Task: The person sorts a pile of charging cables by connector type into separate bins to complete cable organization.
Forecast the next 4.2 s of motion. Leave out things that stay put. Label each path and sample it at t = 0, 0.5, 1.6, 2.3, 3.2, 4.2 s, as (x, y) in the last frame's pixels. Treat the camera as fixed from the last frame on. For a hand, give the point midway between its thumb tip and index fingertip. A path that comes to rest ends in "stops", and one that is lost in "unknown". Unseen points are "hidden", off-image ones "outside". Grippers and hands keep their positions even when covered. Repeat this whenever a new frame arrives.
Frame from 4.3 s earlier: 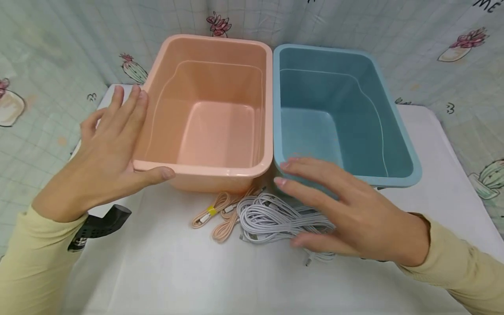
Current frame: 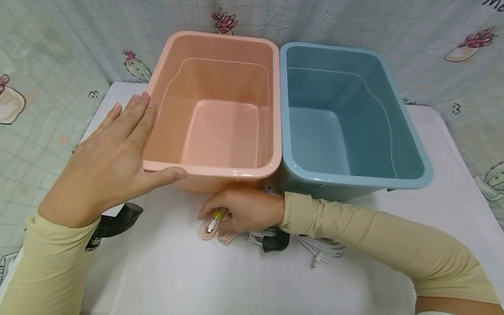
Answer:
small coiled peach charging cable: (227, 235) (227, 235) (230, 228) (234, 221) (225, 230) (226, 235)
right hand: (207, 226) (203, 228) (218, 229) (231, 221) (224, 230) (225, 237)

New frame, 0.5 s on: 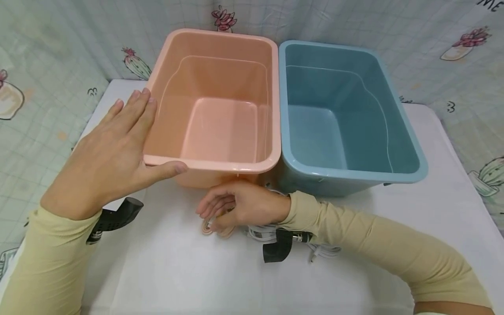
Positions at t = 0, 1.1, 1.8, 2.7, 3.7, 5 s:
small coiled peach charging cable: (226, 230) (230, 223) (233, 218) (224, 226) (226, 231) (218, 230)
right hand: (203, 223) (218, 225) (231, 217) (223, 225) (225, 232) (214, 236)

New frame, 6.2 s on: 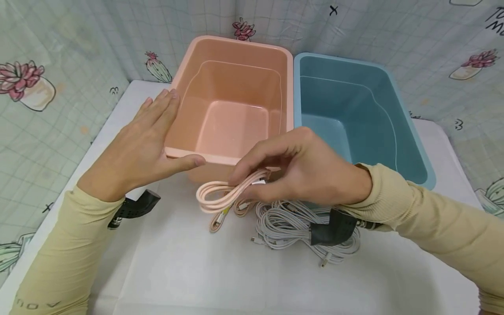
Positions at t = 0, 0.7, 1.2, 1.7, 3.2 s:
small coiled peach charging cable: (233, 191) (243, 129) (236, 102) (229, 92) (230, 97)
right hand: (239, 193) (245, 127) (237, 99) (230, 89) (230, 94)

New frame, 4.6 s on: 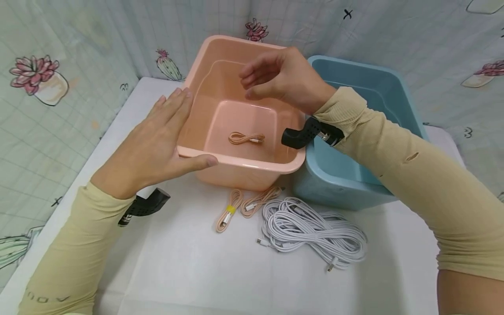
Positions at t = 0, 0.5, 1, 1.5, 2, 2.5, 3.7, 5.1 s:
peach charging cable with white connector: (260, 200) (260, 200) (260, 200) (260, 200) (260, 200) (260, 200) (260, 200) (247, 216)
right hand: (242, 86) (240, 106) (244, 157) (249, 210) (253, 220) (257, 210) (257, 203) (238, 212)

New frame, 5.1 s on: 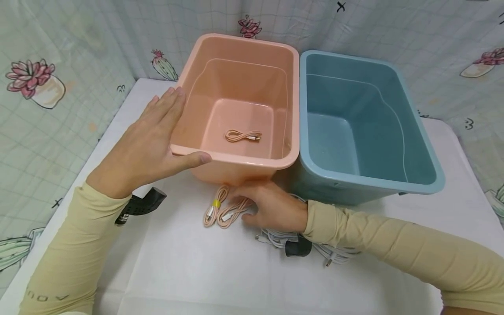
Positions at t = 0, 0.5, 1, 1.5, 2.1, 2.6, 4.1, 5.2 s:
peach charging cable with white connector: (235, 212) (236, 212) (236, 213) (236, 217) (236, 224) (237, 225) (232, 228) (223, 251)
right hand: (234, 209) (238, 206) (238, 208) (236, 212) (232, 222) (237, 223) (233, 231) (227, 244)

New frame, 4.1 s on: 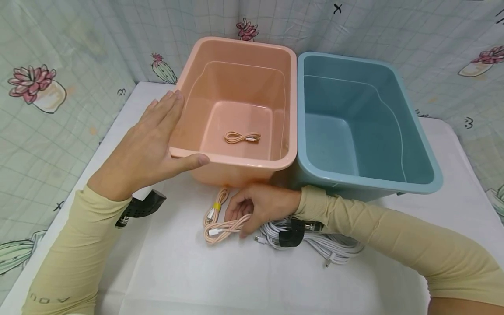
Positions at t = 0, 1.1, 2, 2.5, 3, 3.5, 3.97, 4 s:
peach charging cable with white connector: (228, 227) (221, 241) (216, 222) (223, 184) (238, 129) (240, 95) (235, 89) (235, 89)
right hand: (232, 232) (226, 243) (222, 228) (232, 190) (247, 136) (247, 104) (240, 95) (240, 95)

